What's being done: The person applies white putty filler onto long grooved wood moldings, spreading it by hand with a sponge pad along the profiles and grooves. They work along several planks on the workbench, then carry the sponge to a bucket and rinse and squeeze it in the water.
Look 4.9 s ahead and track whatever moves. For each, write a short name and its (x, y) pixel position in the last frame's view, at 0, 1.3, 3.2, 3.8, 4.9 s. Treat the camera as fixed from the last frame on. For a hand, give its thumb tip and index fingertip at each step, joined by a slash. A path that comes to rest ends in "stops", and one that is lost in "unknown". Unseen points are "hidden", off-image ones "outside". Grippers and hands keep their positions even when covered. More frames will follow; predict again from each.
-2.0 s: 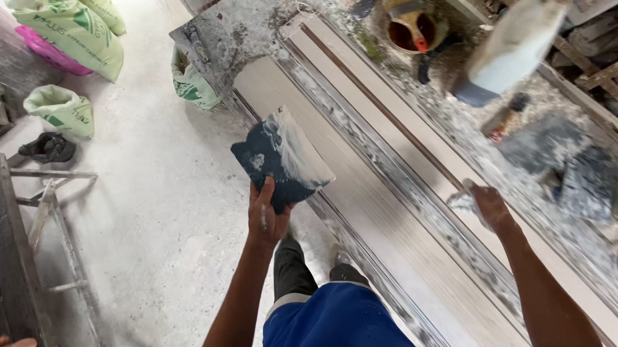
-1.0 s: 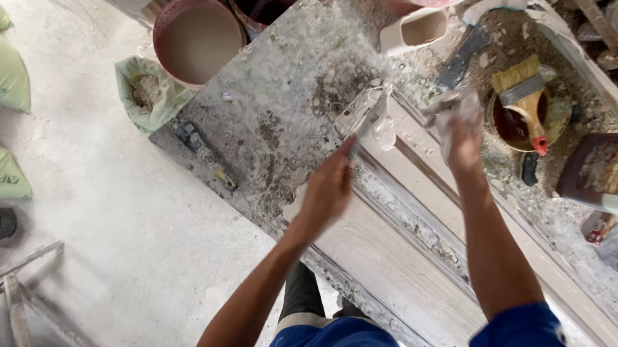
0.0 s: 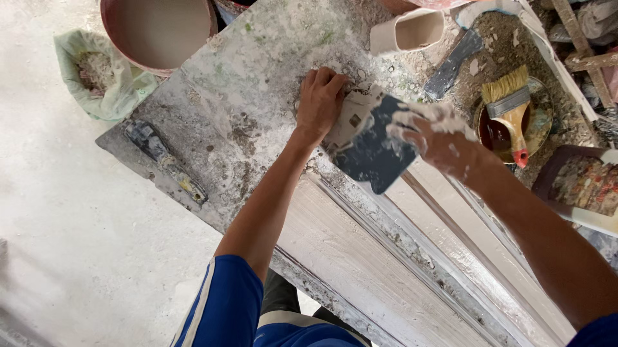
dark blue flat scraper plate: (379, 145) (377, 137) (498, 269) (515, 302) outside
left hand: (346, 87)/(348, 81) (400, 168)/(383, 131) (516, 303)/(491, 262) outside/(521, 307) outside
right hand: (409, 129)/(391, 129) (391, 122)/(366, 113) (501, 249)/(492, 244) (481, 292)/(481, 277) outside

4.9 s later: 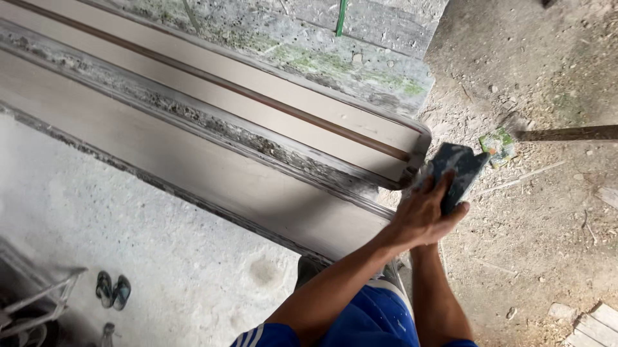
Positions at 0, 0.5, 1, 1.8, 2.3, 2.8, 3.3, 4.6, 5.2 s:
dark blue flat scraper plate: (452, 175) (426, 187) (183, 90) (200, 46) (268, 83) (384, 139) (449, 203) (329, 34) (306, 110)
left hand: (465, 208)/(445, 170) (412, 210)/(414, 191) (188, 117)/(179, 97) (206, 66)/(196, 35) (280, 90)/(265, 69) (413, 157)/(394, 128) (432, 227)/(456, 202) (316, 73)/(306, 58) (308, 145)/(299, 121)
right hand: (452, 195)/(440, 170) (510, 106)/(484, 115) (245, 90)/(247, 75) (221, 91)/(216, 52) (273, 121)/(264, 94) (385, 159)/(404, 134) (494, 172)/(450, 152) (433, 62)/(385, 82) (402, 65)/(404, 78)

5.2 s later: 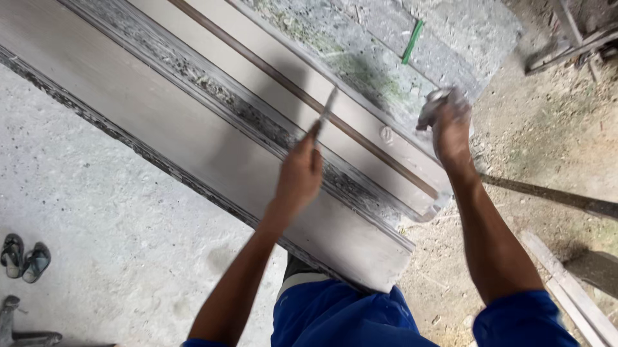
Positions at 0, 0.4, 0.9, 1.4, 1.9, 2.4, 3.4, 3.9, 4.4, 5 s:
dark blue flat scraper plate: (325, 114) (318, 103) (376, 147) (428, 213) (442, 194) (323, 167) (34, 96) outside outside outside
left hand: (320, 150)/(315, 122) (333, 132)/(323, 101) (395, 172)/(386, 143) (436, 246)/(445, 216) (406, 219)/(426, 200) (302, 213)/(303, 193) (6, 123)/(7, 98) outside outside (91, 22)/(106, 20)
right hand: (429, 100)/(424, 110) (319, 139)/(318, 108) (370, 154)/(358, 135) (433, 199)/(407, 181) (526, 184)/(481, 175) (370, 142)/(319, 141) (98, 43)/(75, 37) (125, 18)/(114, 19) (284, 65)/(300, 69) (287, 78)/(254, 58)

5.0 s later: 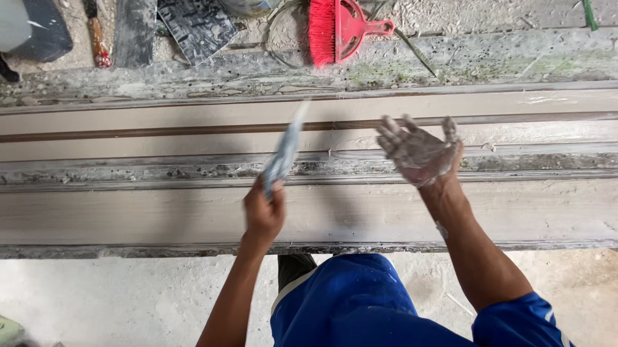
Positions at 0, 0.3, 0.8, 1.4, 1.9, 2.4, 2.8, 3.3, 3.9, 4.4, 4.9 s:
dark blue flat scraper plate: (286, 149) (319, 108) (338, 117) (327, 71) (345, 101) (344, 129) (384, 80) (401, 94) (412, 156) (401, 165) (394, 182)
left hand: (280, 185)/(279, 175) (315, 138)/(312, 126) (316, 130)/(315, 119) (309, 92)/(305, 78) (330, 132)/(325, 121) (318, 141)/(317, 130) (359, 104)/(357, 92) (377, 115)/(375, 100) (395, 180)/(412, 164) (392, 191)/(401, 169) (391, 214)/(395, 187)
right hand: (450, 113)/(407, 118) (440, 64)/(389, 50) (469, 57)/(410, 94) (414, 130)/(403, 138) (477, 104)/(424, 101) (384, 102)/(380, 57) (397, 120)/(392, 109) (421, 82)/(411, 71) (414, 209)/(436, 153) (411, 190)/(412, 165) (420, 198)/(405, 175)

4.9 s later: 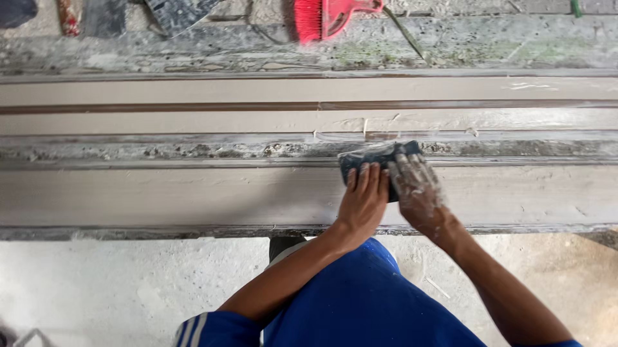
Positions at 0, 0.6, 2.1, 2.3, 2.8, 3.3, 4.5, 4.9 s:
dark blue flat scraper plate: (380, 168) (248, 122) (49, 91) (78, 95) (150, 100) (223, 101) (412, 94) (468, 109)
left hand: (376, 200)/(381, 172) (267, 150)/(243, 134) (51, 106)/(27, 82) (75, 110)/(52, 86) (156, 114)/(134, 88) (231, 114)/(208, 91) (444, 106)/(418, 82) (503, 120)/(479, 94)
right hand: (404, 185)/(390, 162) (283, 117)/(276, 72) (87, 117)/(65, 87) (118, 118)/(98, 93) (163, 132)/(159, 105) (236, 129)/(231, 108) (401, 121)/(388, 98) (456, 124)/(445, 98)

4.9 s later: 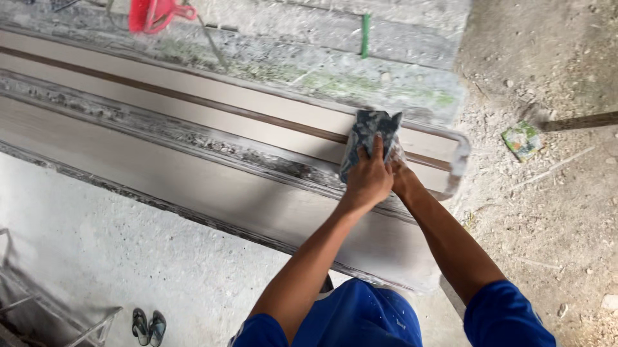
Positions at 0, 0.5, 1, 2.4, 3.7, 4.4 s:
dark blue flat scraper plate: (371, 145) (469, 188) (437, 153) (256, 143) (256, 93) (273, 98)
left hand: (391, 163)/(374, 131) (489, 217)/(482, 180) (405, 191)/(423, 166) (249, 174)/(258, 166) (274, 110)/(257, 89) (294, 120)/(278, 96)
right hand: (365, 159)/(362, 131) (455, 197)/(453, 182) (534, 112)/(476, 122) (261, 174)/(259, 144) (278, 81)/(275, 76) (317, 123)/(330, 75)

